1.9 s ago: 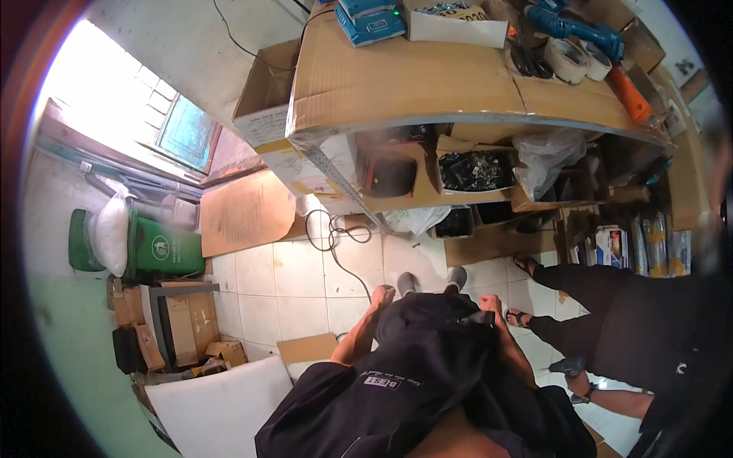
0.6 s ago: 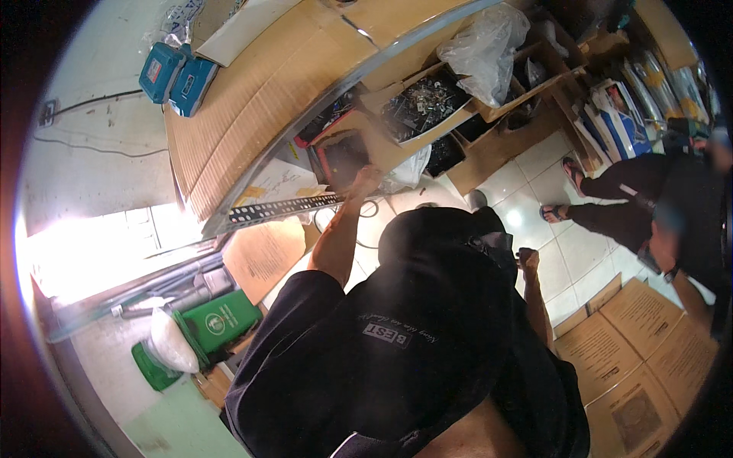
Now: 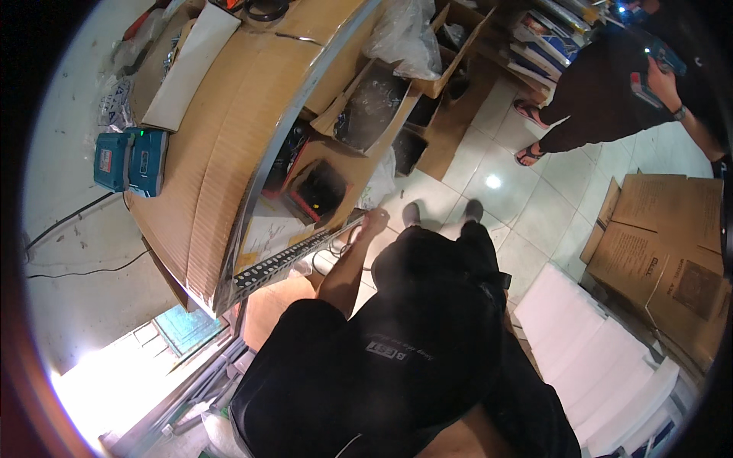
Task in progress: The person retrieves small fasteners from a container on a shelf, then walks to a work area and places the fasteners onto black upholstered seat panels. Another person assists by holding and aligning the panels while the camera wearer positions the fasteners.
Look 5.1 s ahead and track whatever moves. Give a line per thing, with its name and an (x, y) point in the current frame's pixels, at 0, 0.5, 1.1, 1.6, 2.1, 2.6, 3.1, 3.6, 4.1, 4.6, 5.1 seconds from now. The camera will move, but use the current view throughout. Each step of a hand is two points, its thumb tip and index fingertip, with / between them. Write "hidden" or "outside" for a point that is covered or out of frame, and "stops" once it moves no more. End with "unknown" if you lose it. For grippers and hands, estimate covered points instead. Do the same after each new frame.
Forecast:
left hand: (388, 215)/(386, 213) (399, 247)/(397, 244) (418, 242)/(416, 238) (435, 223)/(431, 218) (466, 152)/(460, 154) (478, 104)/(474, 105) outside outside outside outside outside
right hand: (493, 271)/(493, 276) (502, 275)/(501, 279) (517, 259)/(512, 263) (511, 271)/(506, 277) (513, 239)/(508, 242) (523, 194)/(523, 201) (535, 147)/(538, 155) (536, 140)/(538, 144) outside outside outside

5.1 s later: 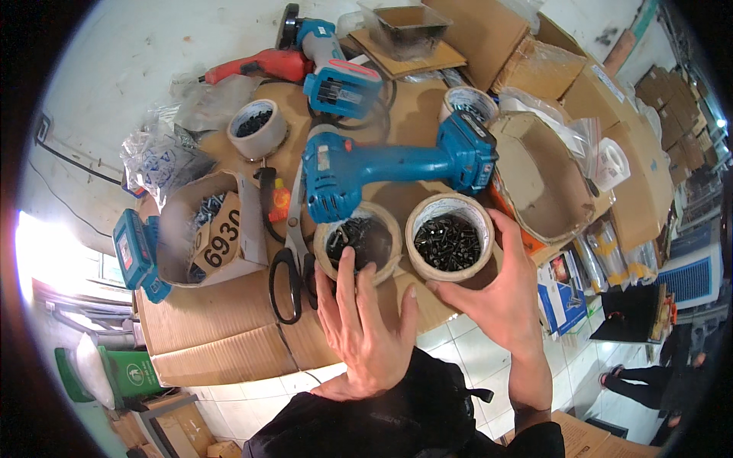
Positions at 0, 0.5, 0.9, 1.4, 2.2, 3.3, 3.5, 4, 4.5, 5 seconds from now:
tape-roll cup for black screws: (450, 238) (515, 333) (547, 386) (545, 405) (542, 409) (543, 408) (542, 412) (543, 408) (541, 412) (537, 415)
left hand: (403, 291)/(368, 265) (434, 347)/(417, 324) (530, 397)/(526, 336) (532, 406)/(539, 365) (531, 405)/(541, 375) (531, 406)/(537, 375) (532, 413)/(539, 380) (530, 403)/(539, 374) (530, 411)/(540, 381) (526, 413)/(536, 385)
right hand: (439, 278)/(485, 213) (483, 362)/(545, 298) (511, 405)/(566, 360) (548, 416)/(551, 413) (544, 416)/(548, 414) (548, 421)/(550, 416) (537, 417)/(542, 411) (591, 418)/(585, 419) (539, 420)/(543, 417) (539, 425)/(540, 421)

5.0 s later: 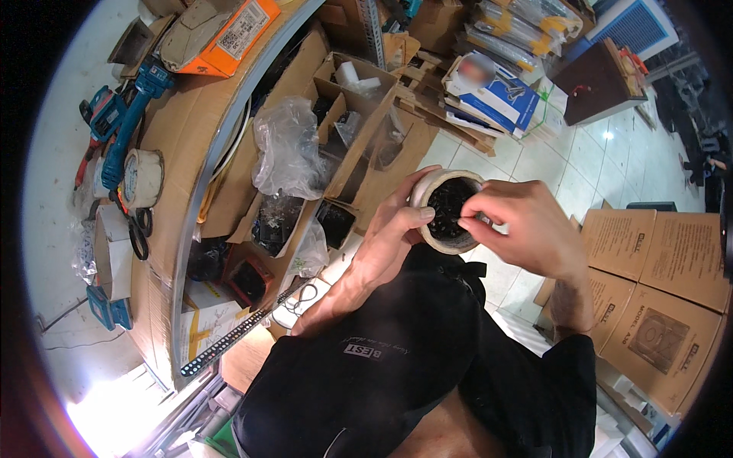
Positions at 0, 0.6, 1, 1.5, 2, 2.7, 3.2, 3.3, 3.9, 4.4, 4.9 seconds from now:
tape-roll cup for black screws: (449, 210) (454, 217) (448, 220) (453, 222) (452, 224) (448, 225) (455, 226) (455, 223) (458, 216) (449, 203) (456, 210)
left hand: (427, 215)/(439, 174) (433, 221)/(444, 179) (432, 226)/(442, 186) (441, 227)/(448, 185) (441, 227)/(445, 190) (440, 230)/(444, 189) (430, 235)/(444, 187) (430, 235)/(442, 183) (431, 232)/(441, 172) (424, 213)/(432, 162) (446, 228)/(441, 169)
right hand: (473, 223)/(474, 217) (476, 235)/(472, 228) (467, 244)/(470, 237) (468, 245)/(474, 241) (465, 245)/(470, 241) (461, 250)/(466, 246) (555, 229)/(542, 227) (566, 222)/(544, 231) (516, 237)/(510, 250) (511, 228)/(505, 241) (475, 215)/(475, 196)

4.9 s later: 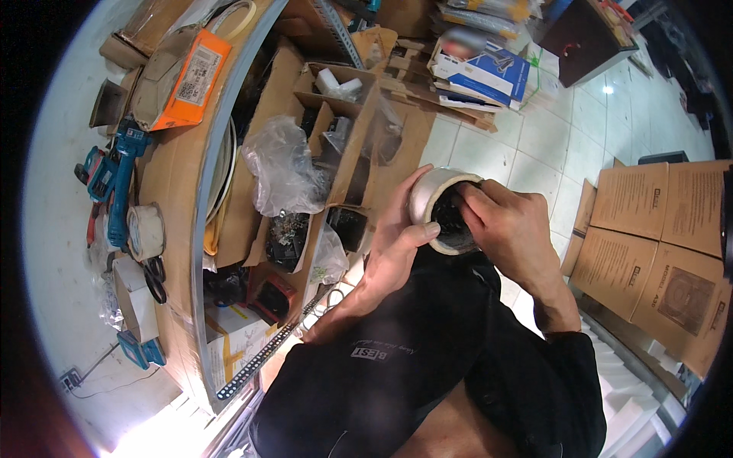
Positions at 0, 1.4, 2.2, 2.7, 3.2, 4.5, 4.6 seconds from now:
tape-roll cup for black screws: (447, 210) (446, 212) (427, 204) (429, 205) (430, 205) (430, 226) (431, 227)
left hand: (437, 232)/(427, 168) (425, 229)/(422, 171) (391, 228)/(416, 170) (403, 238)/(399, 164) (402, 238)/(401, 165) (401, 223)/(413, 193) (402, 226)/(413, 193)
right hand: (468, 210)/(465, 191) (510, 209)/(498, 215) (515, 201)/(504, 206) (510, 201)/(500, 205) unknown

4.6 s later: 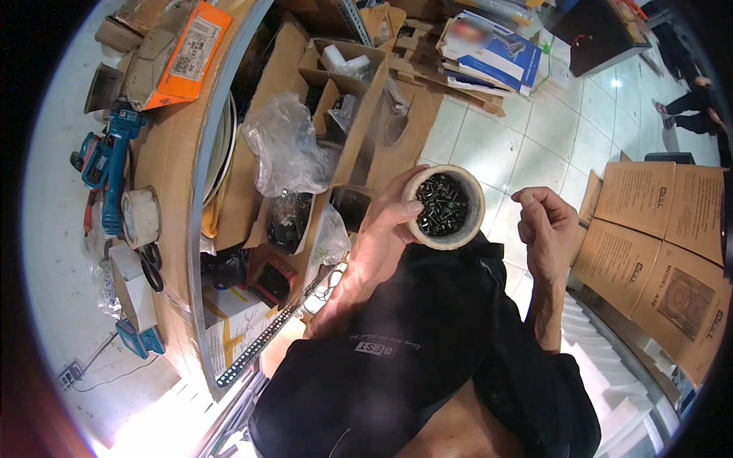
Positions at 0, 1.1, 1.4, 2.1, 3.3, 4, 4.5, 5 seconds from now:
tape-roll cup for black screws: (443, 206) (435, 213) (437, 210) (437, 207) (432, 205) (433, 205) (440, 177) (359, 228)
left hand: (414, 204)/(424, 169) (418, 231)/(418, 165) (414, 223)/(417, 164) (406, 209)/(418, 165) (393, 210)/(417, 161) (401, 208)/(416, 160) (430, 182)/(429, 167) (363, 226)/(355, 226)
right hand: (524, 193)/(513, 199) (481, 239)/(452, 208) (507, 225)/(498, 200) (510, 218)/(503, 197) (506, 218)/(499, 197) (510, 218)/(502, 198) (559, 182)/(551, 171) (510, 212)/(507, 213)

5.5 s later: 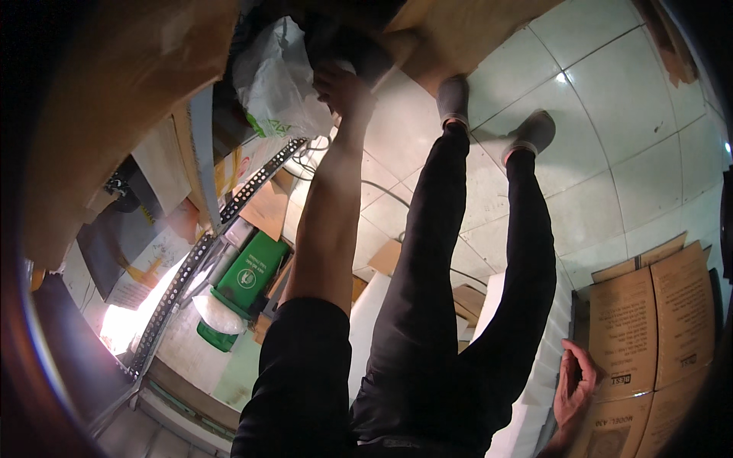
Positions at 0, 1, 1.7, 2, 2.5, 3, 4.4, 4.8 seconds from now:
tape-roll cup for black screws: (338, 78) (592, 191) (329, 87) (322, 92) (364, 116) (444, 90) (546, 35) (625, 81)
left hand: (350, 78)/(320, 64) (574, 206)/(568, 144) (347, 85)/(316, 90) (346, 93)/(311, 92) (383, 125)/(362, 98) (462, 102)/(430, 67) (574, 42)/(523, 20) (647, 90)/(603, 57)
right hand: (569, 357)/(564, 347) (587, 363)/(586, 351) (540, 352)/(539, 337) (518, 349)/(516, 335) (498, 282)/(486, 277) (663, 225)/(653, 214) unknown

